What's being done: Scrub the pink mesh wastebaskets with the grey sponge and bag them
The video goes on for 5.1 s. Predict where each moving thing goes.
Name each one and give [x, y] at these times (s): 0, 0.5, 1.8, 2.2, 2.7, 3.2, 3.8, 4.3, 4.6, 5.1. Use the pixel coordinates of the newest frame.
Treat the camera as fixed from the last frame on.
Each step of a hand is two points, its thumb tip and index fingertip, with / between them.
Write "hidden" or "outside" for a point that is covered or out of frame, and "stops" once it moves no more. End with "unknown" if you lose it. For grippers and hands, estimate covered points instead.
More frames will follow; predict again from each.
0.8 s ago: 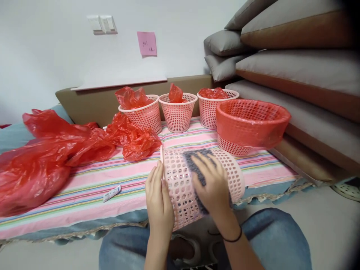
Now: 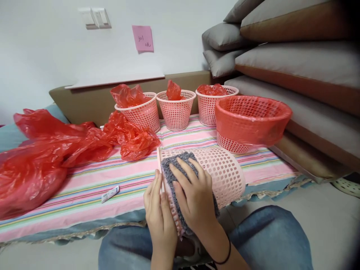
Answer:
pink mesh wastebasket: [200, 185] [199, 186] [197, 189] [200, 194] [195, 177] [197, 176] [195, 178] [196, 179] [197, 179] [198, 182]
grey sponge: [187, 187] [211, 177] [195, 179] [226, 173] [183, 185] [185, 183] [215, 169] [192, 178] [214, 169] [184, 183]
left hand: [162, 194]/[159, 174] [165, 196]/[161, 176] [170, 216]/[169, 199] [169, 185]/[170, 172] [174, 201]/[172, 181] [164, 183]/[159, 165] [170, 182]/[160, 167] [165, 183]/[161, 165] [168, 187]/[163, 167] [166, 197]/[163, 179]
right hand: [178, 180]/[170, 164] [194, 172]/[192, 154] [183, 169]/[176, 155] [217, 160]/[213, 148] [172, 188]/[160, 170] [176, 186]/[166, 168] [210, 158]/[207, 144] [181, 174]/[174, 157] [207, 158]/[204, 146] [176, 177]/[168, 160]

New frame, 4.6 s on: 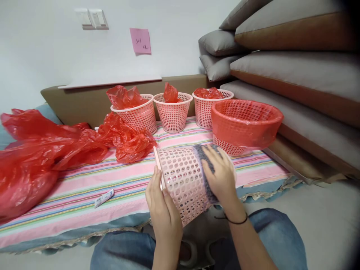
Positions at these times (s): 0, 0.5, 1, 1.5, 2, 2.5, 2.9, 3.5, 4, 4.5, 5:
pink mesh wastebasket: [194, 182] [195, 185] [193, 185] [194, 185] [196, 186] [194, 181] [196, 182] [194, 174] [192, 177] [190, 175] [193, 177]
grey sponge: [211, 173] [181, 186] [226, 170] [195, 176] [211, 177] [211, 168] [220, 168] [222, 170] [216, 173] [203, 168] [223, 167]
left hand: [165, 191]/[160, 171] [163, 201]/[160, 183] [168, 207]/[162, 186] [168, 209]/[160, 190] [172, 217]/[162, 201] [167, 222]/[162, 212] [149, 210]/[159, 200] [166, 181]/[161, 171] [169, 198]/[164, 185] [169, 198]/[167, 184] [168, 185]/[159, 169]
right hand: [204, 162]/[201, 149] [173, 181]/[165, 164] [220, 156]/[218, 146] [185, 167]/[179, 154] [200, 167]/[195, 154] [203, 154]/[200, 144] [212, 154]/[210, 145] [218, 159]/[216, 147] [208, 163]/[208, 150] [198, 160]/[194, 147] [219, 156]/[217, 146]

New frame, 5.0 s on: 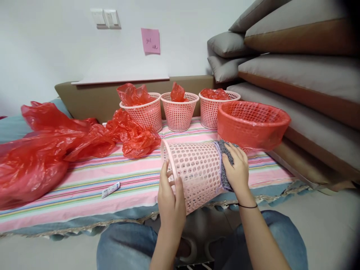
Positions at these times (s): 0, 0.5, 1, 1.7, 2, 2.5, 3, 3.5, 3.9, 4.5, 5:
pink mesh wastebasket: [200, 172] [201, 175] [200, 177] [201, 179] [202, 184] [202, 181] [201, 177] [202, 177] [202, 180] [200, 186] [200, 183]
grey sponge: [228, 165] [192, 177] [223, 164] [204, 170] [233, 164] [216, 170] [190, 178] [232, 168] [189, 180] [223, 174] [214, 171]
left hand: [176, 178]/[166, 162] [171, 183]/[165, 165] [174, 189]/[166, 170] [174, 196]/[167, 178] [180, 204]/[172, 185] [178, 179]/[184, 176] [171, 174]/[160, 158] [175, 185]/[168, 165] [174, 195]/[167, 175] [178, 212]/[172, 192] [178, 212]/[174, 192]
right hand: [225, 154]/[223, 145] [183, 170]/[177, 155] [214, 153]/[214, 142] [197, 159]/[194, 146] [227, 151]/[225, 142] [207, 161]/[202, 149] [180, 175]/[173, 159] [227, 155]/[225, 145] [178, 171]/[173, 156] [213, 159]/[211, 149] [207, 158]/[203, 148]

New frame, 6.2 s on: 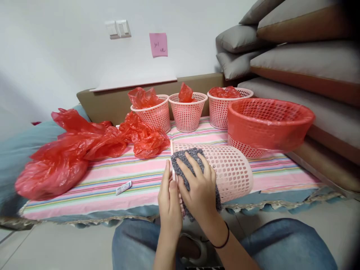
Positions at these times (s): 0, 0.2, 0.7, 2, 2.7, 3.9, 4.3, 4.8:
pink mesh wastebasket: [211, 175] [212, 173] [210, 175] [215, 176] [215, 182] [212, 177] [207, 175] [207, 178]
grey sponge: [193, 178] [205, 173] [213, 172] [244, 173] [204, 187] [244, 174] [201, 177] [243, 175]
left hand: [173, 180]/[169, 163] [180, 176]/[177, 158] [179, 184]/[175, 166] [180, 198]/[178, 181] [184, 202]/[183, 183] [178, 190]/[181, 179] [175, 183]/[177, 174] [178, 190]/[180, 180]
right hand: [182, 175]/[177, 160] [199, 168]/[194, 154] [204, 161]/[202, 149] [238, 165]/[241, 153] [192, 179]/[188, 163] [240, 160]/[240, 150] [194, 171]/[188, 156] [238, 161]/[238, 150]

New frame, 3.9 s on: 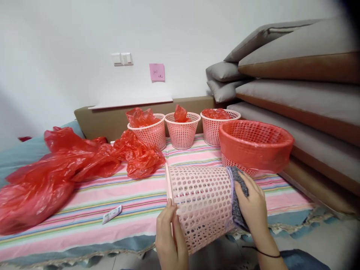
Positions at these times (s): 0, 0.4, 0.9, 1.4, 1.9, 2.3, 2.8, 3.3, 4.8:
pink mesh wastebasket: [208, 204] [204, 201] [204, 204] [202, 205] [204, 208] [203, 210] [209, 212] [207, 205] [206, 207]
grey sponge: [241, 198] [197, 203] [239, 199] [208, 197] [213, 202] [222, 194] [238, 196] [200, 205] [241, 195]
left hand: [174, 220]/[177, 206] [171, 211]/[173, 200] [174, 219]/[175, 208] [173, 219]/[175, 209] [174, 229]/[177, 219] [175, 231]/[178, 222] [174, 192]/[172, 183] [172, 205]/[171, 192] [175, 225]/[175, 205]
right hand: [235, 183]/[235, 172] [190, 196]/[184, 180] [234, 184]/[232, 172] [203, 188]/[199, 174] [203, 189]/[199, 176] [213, 179]/[209, 168] [231, 179]/[228, 169] [190, 195]/[186, 178] [233, 179]/[231, 168]

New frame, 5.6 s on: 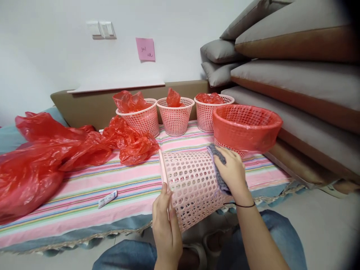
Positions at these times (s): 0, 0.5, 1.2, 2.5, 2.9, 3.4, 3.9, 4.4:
pink mesh wastebasket: [198, 187] [197, 186] [197, 187] [204, 192] [197, 181] [198, 182] [192, 177] [188, 169]
grey sponge: [223, 170] [185, 180] [200, 185] [228, 183] [189, 182] [238, 175] [231, 184] [217, 179]
left hand: [170, 208]/[170, 191] [167, 210]/[168, 193] [167, 211]/[169, 195] [179, 183]/[181, 177] [185, 210]/[184, 196] [183, 215]/[177, 205] [159, 189]/[153, 184] [193, 144]/[192, 135]
right hand: [215, 155]/[213, 147] [173, 171]/[166, 158] [192, 180]/[188, 164] [221, 170]/[217, 157] [178, 173]/[171, 158] [237, 161]/[234, 154] [227, 175]/[224, 163] [211, 186]/[207, 171]

